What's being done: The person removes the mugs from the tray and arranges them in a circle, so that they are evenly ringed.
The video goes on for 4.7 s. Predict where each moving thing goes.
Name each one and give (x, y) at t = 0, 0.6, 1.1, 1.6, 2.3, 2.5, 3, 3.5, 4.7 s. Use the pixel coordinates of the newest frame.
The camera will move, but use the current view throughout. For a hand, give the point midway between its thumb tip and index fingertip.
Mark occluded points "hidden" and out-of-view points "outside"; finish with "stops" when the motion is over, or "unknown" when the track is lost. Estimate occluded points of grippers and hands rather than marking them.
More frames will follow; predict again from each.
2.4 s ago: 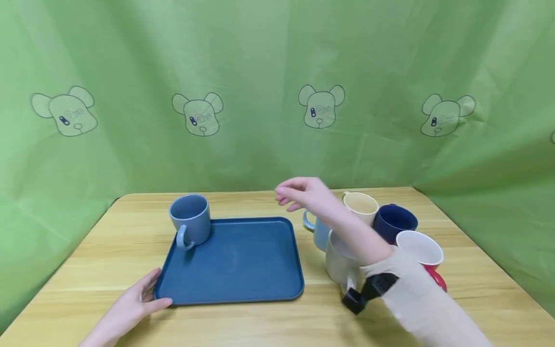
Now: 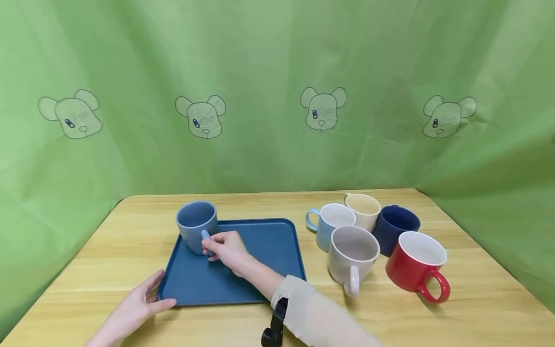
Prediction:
gray-blue mug: (198, 227) (213, 242) (238, 252) (289, 248) (397, 241) (425, 247) (427, 267) (409, 278) (398, 281)
right hand: (216, 242) (237, 257) (268, 273) (323, 277) (436, 283) (465, 290) (463, 308) (441, 316) (427, 316)

